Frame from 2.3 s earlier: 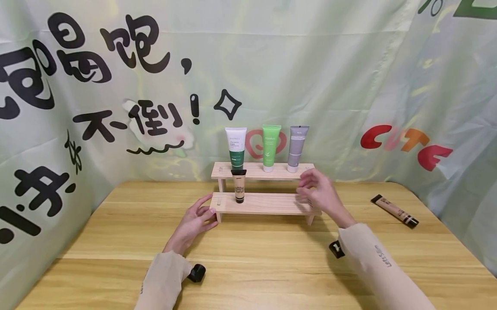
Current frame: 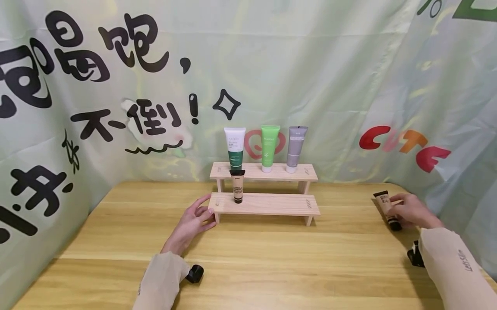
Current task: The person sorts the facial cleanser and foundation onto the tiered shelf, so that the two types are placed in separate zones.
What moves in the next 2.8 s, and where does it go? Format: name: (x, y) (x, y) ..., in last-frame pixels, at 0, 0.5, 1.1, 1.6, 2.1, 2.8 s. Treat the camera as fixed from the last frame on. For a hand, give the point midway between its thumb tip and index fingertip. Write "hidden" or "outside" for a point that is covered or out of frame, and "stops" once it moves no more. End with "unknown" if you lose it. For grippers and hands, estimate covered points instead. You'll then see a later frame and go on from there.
large beige foundation tube with black cap: (386, 206) (380, 200) (361, 186) (349, 181) (337, 181) (312, 185)

